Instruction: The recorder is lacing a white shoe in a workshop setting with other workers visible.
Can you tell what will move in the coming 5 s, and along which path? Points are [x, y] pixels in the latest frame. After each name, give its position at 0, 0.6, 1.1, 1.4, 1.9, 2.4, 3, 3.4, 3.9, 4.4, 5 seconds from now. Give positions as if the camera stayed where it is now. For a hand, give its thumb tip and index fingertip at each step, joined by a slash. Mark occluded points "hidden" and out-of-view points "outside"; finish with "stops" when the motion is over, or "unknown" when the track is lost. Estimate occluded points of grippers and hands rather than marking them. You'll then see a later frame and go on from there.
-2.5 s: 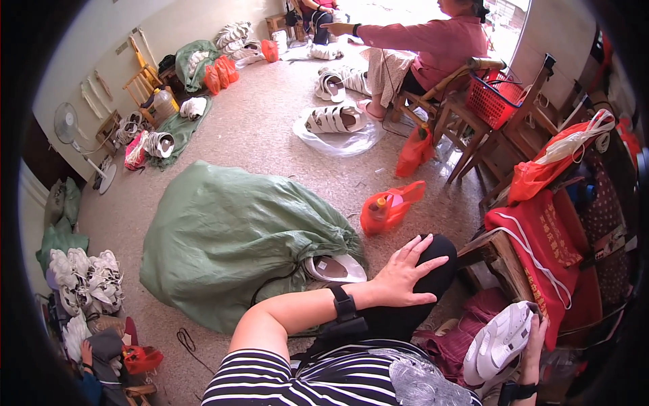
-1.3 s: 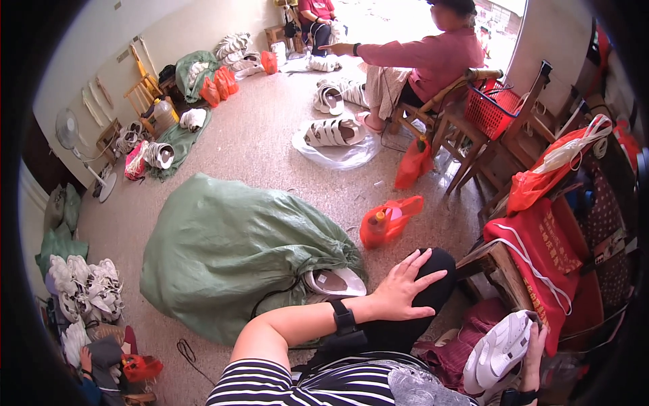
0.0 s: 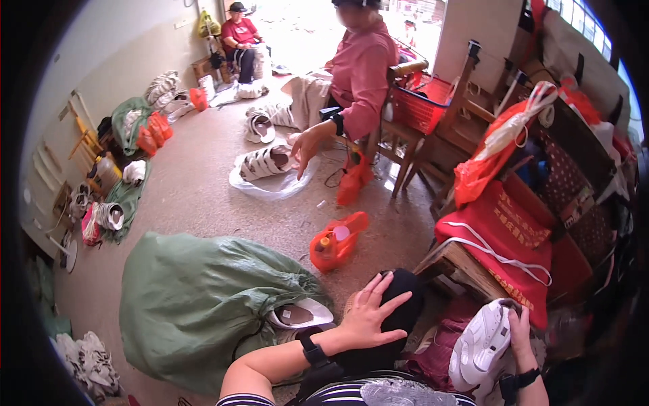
white shoe upper: [481, 342] [483, 344] [481, 341] [478, 342] [477, 341] [479, 340] [484, 339] [487, 339] [490, 337] [495, 333] [494, 330]
left hand: [405, 332]/[411, 294] [397, 325]/[402, 285] [334, 300]/[333, 281] [360, 239]/[356, 216] [411, 322]/[423, 292] [409, 321]/[420, 289] [400, 315]/[409, 283] unknown
right hand: [512, 313]/[513, 306] [515, 311]/[516, 305] [511, 309]/[511, 304] [507, 312]/[511, 307] [505, 311]/[510, 306] [511, 309]/[511, 304] [517, 306]/[515, 301] [519, 306]/[517, 300] [521, 303]/[518, 300] [524, 299]/[520, 296] [517, 295]/[515, 290]

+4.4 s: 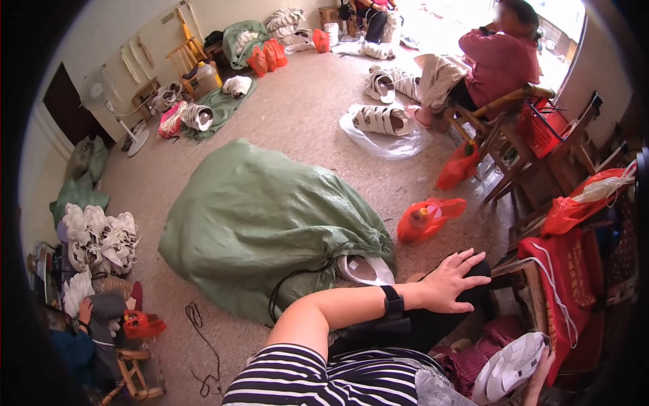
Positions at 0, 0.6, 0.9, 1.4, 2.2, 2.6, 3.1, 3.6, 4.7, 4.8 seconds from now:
white shoe upper: [510, 368] [512, 364] [512, 365] [518, 349] [509, 360] [506, 366] [503, 366] [501, 367] [508, 366] [508, 365]
left hand: [467, 306]/[488, 277] [467, 307]/[488, 278] [469, 306]/[489, 276] [471, 315]/[492, 285] [437, 350]/[477, 304] outside outside [294, 390]/outside [469, 322]/[457, 321] [469, 323]/[455, 322]

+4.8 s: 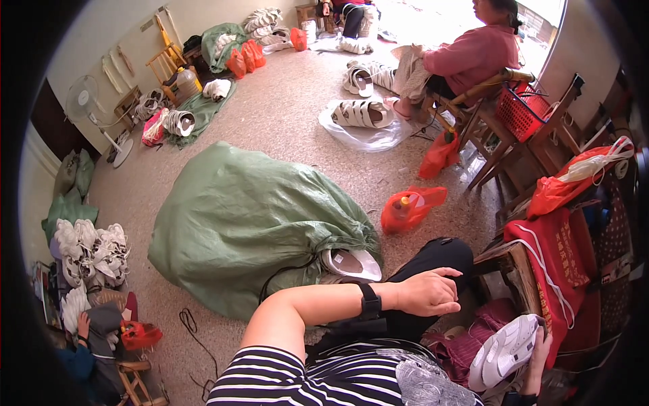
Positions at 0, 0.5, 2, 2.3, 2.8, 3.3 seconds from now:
left hand: [456, 309]/[443, 310] [452, 313]/[441, 311] [448, 305]/[443, 304] [446, 301]/[438, 306] [444, 295]/[441, 305] [272, 87]/[253, 75]

